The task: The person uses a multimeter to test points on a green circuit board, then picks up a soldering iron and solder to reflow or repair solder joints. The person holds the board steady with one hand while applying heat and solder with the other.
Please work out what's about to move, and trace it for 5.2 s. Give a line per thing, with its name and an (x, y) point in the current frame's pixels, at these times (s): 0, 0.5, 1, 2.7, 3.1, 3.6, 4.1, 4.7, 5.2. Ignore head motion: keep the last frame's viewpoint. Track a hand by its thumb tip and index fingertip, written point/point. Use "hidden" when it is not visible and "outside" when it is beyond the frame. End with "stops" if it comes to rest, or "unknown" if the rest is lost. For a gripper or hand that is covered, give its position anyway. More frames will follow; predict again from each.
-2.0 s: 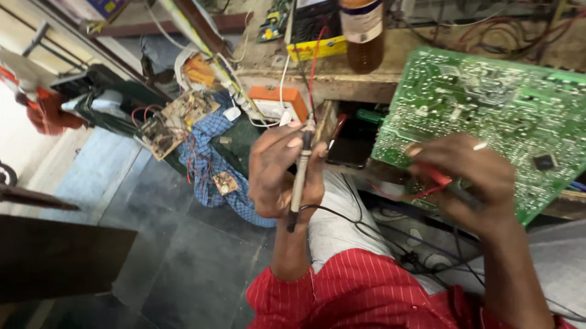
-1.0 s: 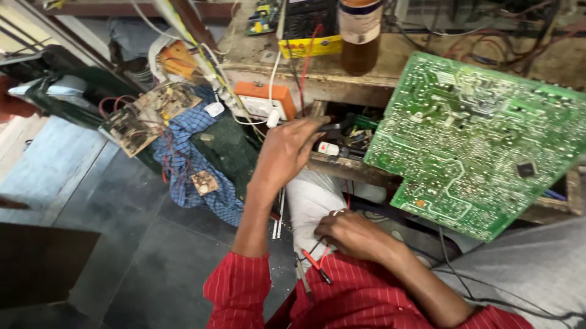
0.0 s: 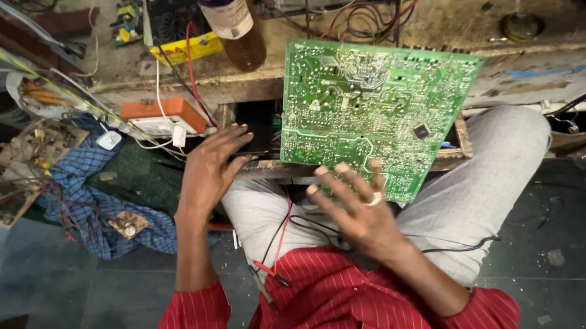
large green circuit board: (371, 114) (372, 111) (429, 66) (436, 69) (449, 111) (452, 117) (443, 119) (432, 119) (433, 81)
wooden drawer: (266, 142) (266, 142) (266, 142) (338, 138) (342, 162) (332, 173) stops
left hand: (250, 160)/(250, 135) (241, 150)/(248, 138) (253, 154)/(261, 149) (288, 183)/(276, 168) (293, 233)/(279, 219) (314, 255)/(304, 236) (414, 222)/(440, 214) (419, 202)/(444, 197) (448, 222)/(467, 215)
right hand: (332, 199)/(309, 187) (357, 187)/(343, 172) (448, 197)/(453, 171) (482, 181)/(474, 167) (489, 194)/(477, 183) (506, 195)/(488, 187) (504, 171)/(487, 154) (493, 175)/(482, 155) (472, 176)/(469, 156)

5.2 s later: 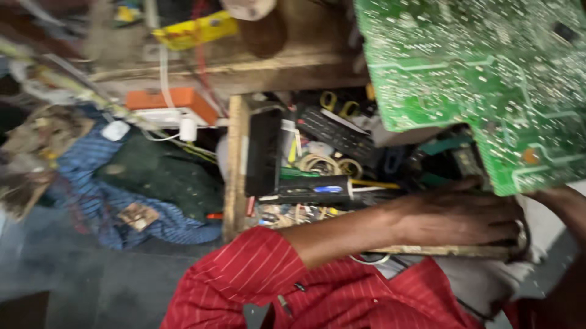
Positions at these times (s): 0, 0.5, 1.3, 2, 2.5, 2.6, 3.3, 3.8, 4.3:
large green circuit board: (481, 73) (448, 58) (443, 79) (437, 93) (438, 97) (443, 96) (457, 101) stops
green solder spool: hidden (392, 226) (343, 211) (324, 177) (308, 140) (322, 151) (401, 179) (405, 190) (383, 191)
blue toothbrush: hidden (369, 192) (302, 110) stops
left hand: (484, 236)/(507, 229) (395, 247)/(393, 233) (345, 218)/(343, 222) (326, 190)/(318, 181) (300, 147)/(297, 128) (311, 159)/(317, 138) (378, 169)/(400, 170) (420, 210)/(416, 178) (419, 200)/(406, 194)
right hand: (517, 185)/(516, 163) (475, 187)/(479, 168) (464, 195)/(475, 176) (415, 202)/(414, 184) (401, 201)/(404, 180) (404, 205)/(416, 182) (413, 199)/(431, 173) (429, 189)/(434, 172) (422, 198)/(428, 184)

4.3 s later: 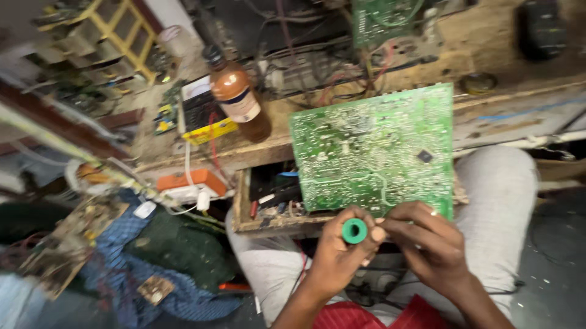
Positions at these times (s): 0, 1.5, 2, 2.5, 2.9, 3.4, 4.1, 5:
green solder spool: (354, 230) (307, 184) (298, 174) (320, 160) (325, 157) (329, 154) (331, 154) (336, 151)
black-handled soldering iron: hidden hidden outside (515, 115) (472, 119) (465, 117) stops
left hand: (381, 233)/(373, 231) (331, 172)/(322, 172) (323, 160)/(313, 156) (339, 143)/(330, 141) (343, 141)/(335, 141) (346, 139)/(337, 139) stops

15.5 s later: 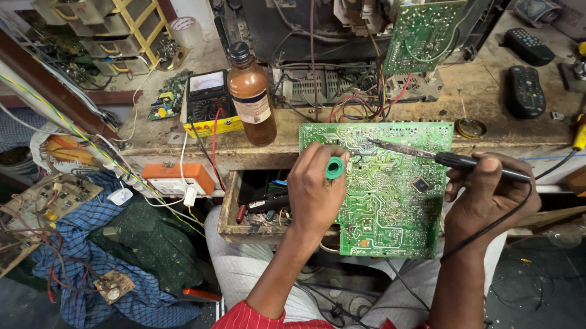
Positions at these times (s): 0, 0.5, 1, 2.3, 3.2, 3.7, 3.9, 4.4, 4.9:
green solder spool: (333, 168) (334, 168) (331, 168) (283, 190) (277, 195) (277, 193) (278, 193) (279, 191) (281, 189)
black-handled soldering iron: (447, 159) (443, 160) (453, 160) (463, 153) (463, 160) (456, 159) (455, 159) (449, 158) (433, 159)
left hand: (346, 156)/(339, 155) (346, 156)/(339, 155) (344, 156)/(337, 154) (298, 173)/(291, 170) (293, 179)/(283, 177) (291, 177)/(283, 177) (293, 176)/(283, 176) (294, 174)/(285, 174) (295, 173)/(287, 169)
right hand: (490, 161)/(481, 166) (485, 158)/(475, 165) (499, 164)/(488, 166) (501, 158)/(475, 169) (499, 162)/(476, 167) (494, 161)/(470, 168) (493, 161)/(470, 167) (492, 156)/(467, 164) (478, 157)/(461, 165)

